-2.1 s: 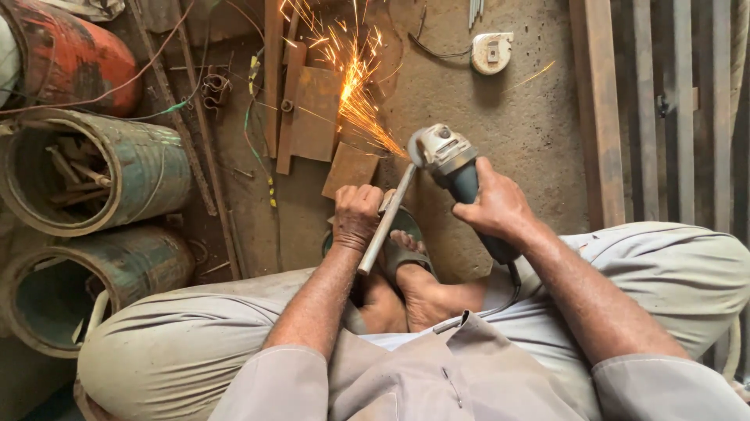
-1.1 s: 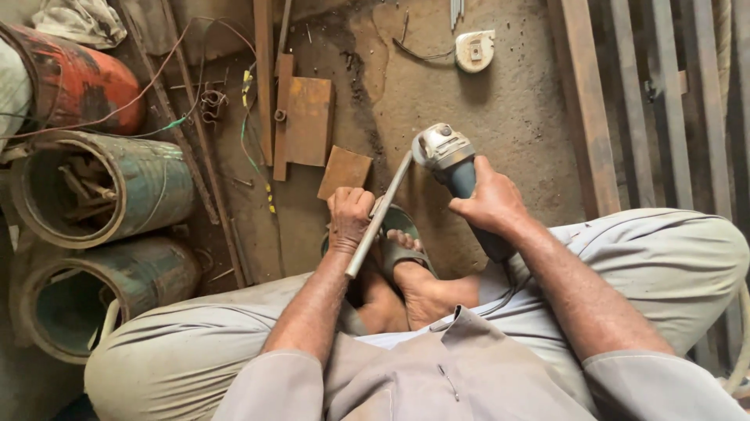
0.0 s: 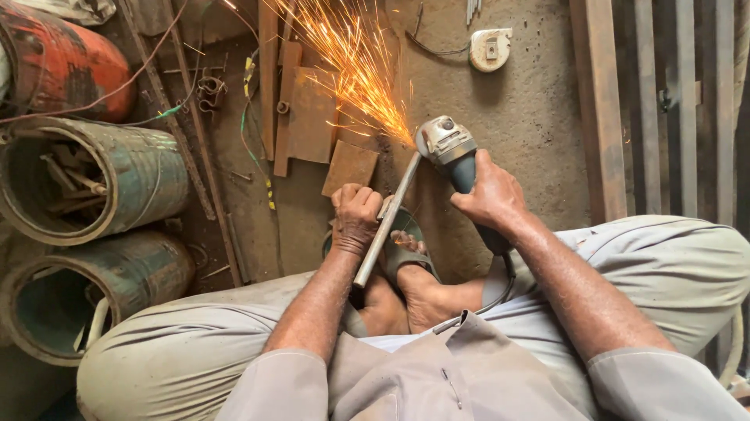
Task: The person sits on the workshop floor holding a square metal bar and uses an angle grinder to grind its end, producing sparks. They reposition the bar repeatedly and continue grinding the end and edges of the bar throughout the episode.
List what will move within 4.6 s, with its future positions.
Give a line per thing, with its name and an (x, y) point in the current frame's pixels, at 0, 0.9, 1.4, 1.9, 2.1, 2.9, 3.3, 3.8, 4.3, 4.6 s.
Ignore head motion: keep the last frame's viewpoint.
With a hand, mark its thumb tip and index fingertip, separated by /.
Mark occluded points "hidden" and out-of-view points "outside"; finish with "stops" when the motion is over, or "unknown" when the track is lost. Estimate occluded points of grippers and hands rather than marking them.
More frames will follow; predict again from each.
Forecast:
angle grinder: (462, 172) (462, 176) (463, 175) (482, 172) (462, 175) (448, 186) (441, 190) (498, 152) (444, 182) (440, 182)
silver metal bar: (388, 218) (372, 208) (375, 208) (360, 187) (356, 182) (348, 189) (347, 190) (335, 178) (302, 213) (319, 207)
left hand: (391, 201)/(378, 205) (381, 198)/(368, 203) (385, 197)/(370, 203) (378, 187)/(364, 196) (375, 183)/(366, 186) (379, 185)/(367, 182) (379, 184)/(370, 179) (360, 161)/(343, 178) (322, 200)/(312, 216) (335, 190)/(322, 206)
right hand: (457, 197)/(479, 167) (456, 200)/(479, 171) (457, 200)/(480, 172) (467, 195)/(498, 166) (457, 200)/(482, 170) (447, 211)/(467, 179) (438, 216)/(458, 184) (474, 171)/(507, 132) (434, 207)/(458, 171) (431, 203)/(455, 171)

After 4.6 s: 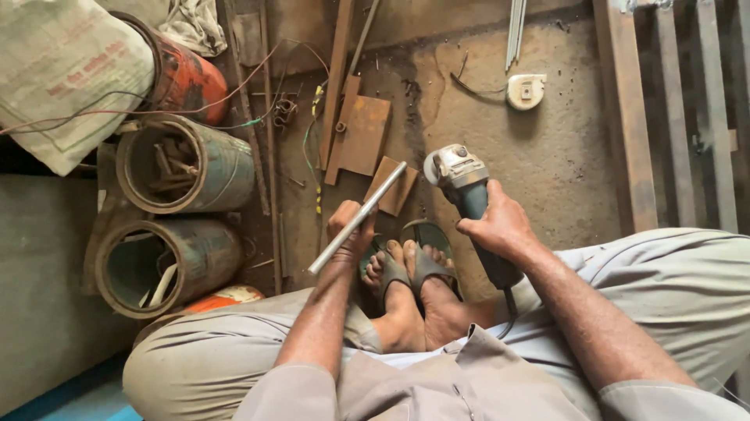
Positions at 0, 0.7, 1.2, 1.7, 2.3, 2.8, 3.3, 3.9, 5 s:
angle grinder: (472, 205) (455, 189) (449, 185) (448, 180) (444, 177) (458, 184) (443, 176) (440, 177) (450, 202)
silver metal bar: (359, 218) (371, 229) (372, 229) (380, 234) (381, 236) (380, 233) (382, 236) (382, 237) (351, 217)
left hand: (375, 203)/(361, 217) (383, 213)/(370, 223) (385, 215)/(371, 222) (386, 219)/(373, 224) (389, 221)/(376, 226) (388, 219)/(372, 225) (389, 221)/(375, 226) (387, 220)/(376, 225) (376, 203)/(362, 215)
right hand: (461, 223)/(487, 197) (446, 212)/(468, 183) (445, 205)/(464, 175) (446, 203)/(463, 170) (443, 202)/(460, 168) (452, 207)/(472, 175) (445, 198)/(458, 162) (442, 199)/(455, 162) (447, 223)/(463, 187)

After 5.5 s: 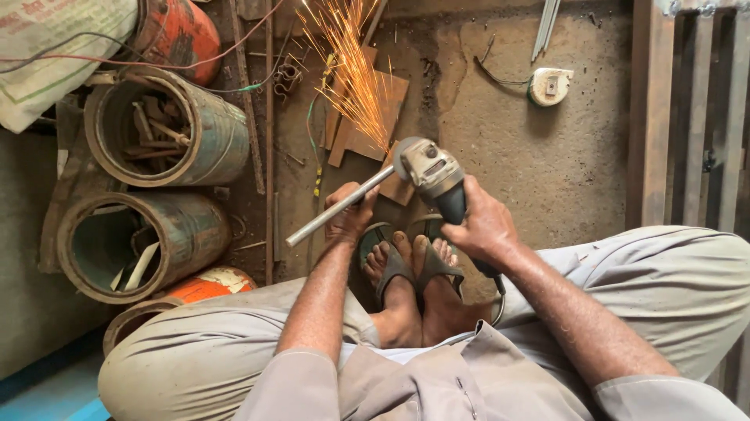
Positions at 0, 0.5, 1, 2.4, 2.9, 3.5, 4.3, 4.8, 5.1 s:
angle grinder: (449, 200) (435, 206) (429, 212) (454, 186) (456, 189) (484, 185) (469, 197) (475, 193) (511, 179)
silver metal bar: (346, 202) (348, 202) (354, 197) (360, 209) (361, 214) (383, 201) (388, 222) (388, 217) (380, 197)
left hand: (377, 187)/(362, 199) (376, 187)/(362, 199) (375, 189)/(363, 197) (378, 191)/(365, 202) (379, 194)/(367, 204) (388, 190)/(380, 197) (399, 197)/(392, 201) (398, 196)/(390, 201) (394, 191)/(380, 200)
right hand: (448, 223)/(464, 181) (436, 230)/(449, 184) (431, 237)/(439, 188) (450, 211)/(468, 172) (451, 215)/(468, 176) (473, 209)/(494, 162) (464, 221)/(483, 186) (466, 215)/(491, 182) (489, 201)/(514, 161)

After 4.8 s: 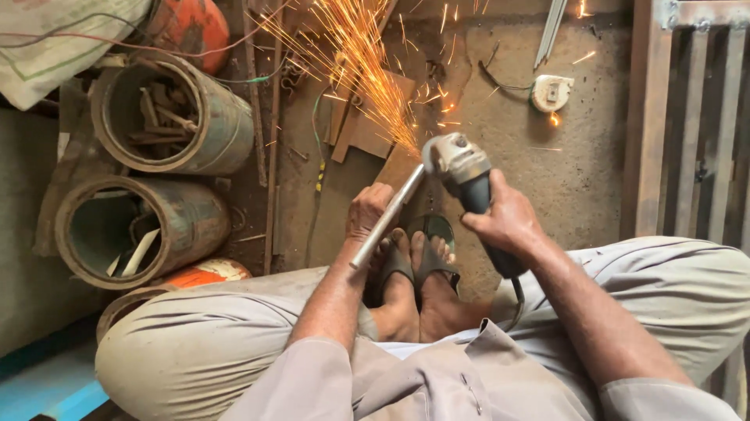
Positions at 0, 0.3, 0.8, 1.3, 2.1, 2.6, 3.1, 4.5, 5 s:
angle grinder: (475, 194) (511, 181) (524, 199) (512, 205) (504, 202) (512, 212) (497, 217) (516, 226) (517, 222)
silver metal bar: (388, 215) (381, 195) (436, 193) (422, 179) (400, 165) (422, 186) (427, 198) (450, 210) (452, 210)
left hand: (398, 195)/(390, 200) (396, 189)/(381, 198) (435, 183)/(424, 186) (421, 174)/(414, 180) (429, 174)/(419, 170) (423, 193)/(415, 193) (420, 195)/(417, 195) (421, 208)/(420, 210) (431, 203)/(425, 206)
right hand: (466, 215)/(491, 184) (489, 201)/(515, 164) (504, 218)/(536, 201) (497, 228)/(526, 200) (487, 224)/(516, 197) (492, 232)/(521, 206) (488, 244)/(513, 214) (502, 251)/(526, 215) (512, 250)/(528, 209)

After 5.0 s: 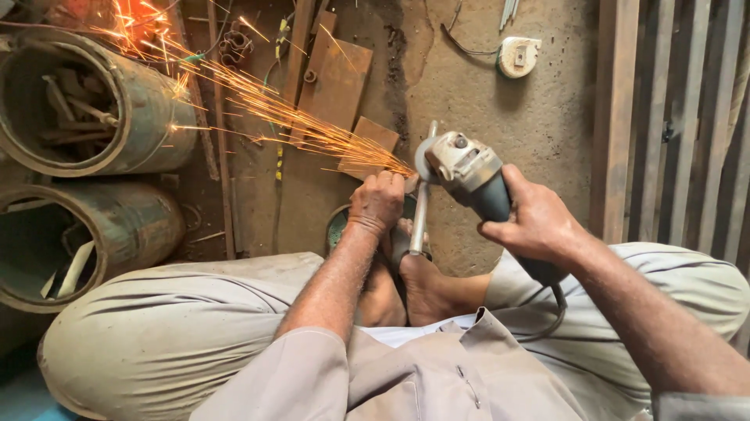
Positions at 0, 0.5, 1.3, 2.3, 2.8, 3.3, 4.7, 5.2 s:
angle grinder: (490, 198) (486, 176) (478, 173) (480, 198) (480, 183) (482, 196) (477, 204) (470, 210)
silver metal bar: (424, 188) (423, 189) (424, 189) (423, 189) (423, 188) (423, 188) (409, 179) (404, 176)
right hand: (486, 227)/(500, 183) (488, 206)/(503, 164) (487, 206)/(495, 163) (484, 230)/(491, 182) (486, 217)/(496, 172) (487, 230)/(494, 184) (469, 232)/(488, 191) (460, 236)/(477, 186)

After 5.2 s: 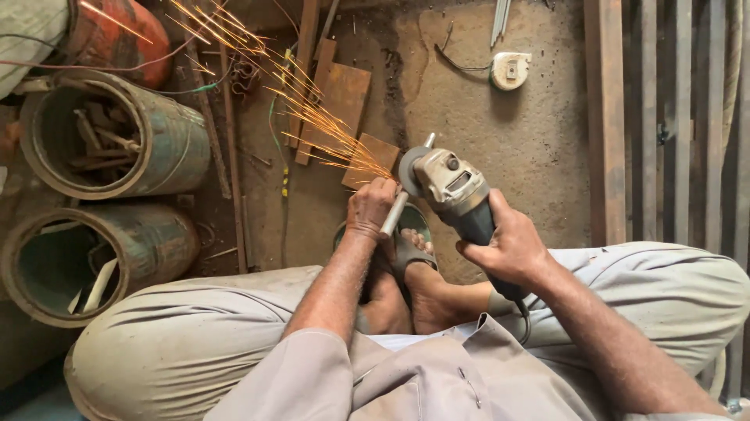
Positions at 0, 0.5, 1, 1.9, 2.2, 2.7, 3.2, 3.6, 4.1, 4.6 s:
angle grinder: (471, 218) (478, 204) (478, 207) (495, 200) (486, 191) (475, 182) (478, 205) (471, 205) (466, 207) (480, 175)
silver metal bar: (407, 188) (416, 190) (422, 194) (415, 187) (412, 186) (410, 189) (412, 191) (407, 187) (404, 186) (414, 194)
right hand: (463, 243)/(477, 194) (479, 236)/(491, 190) (486, 239)/(491, 195) (484, 221)/(501, 182) (470, 211)/(486, 172) (464, 203)/(481, 166) (471, 232)/(486, 191) (462, 233)/(480, 194) (454, 233)/(474, 190) (474, 199)/(495, 166)

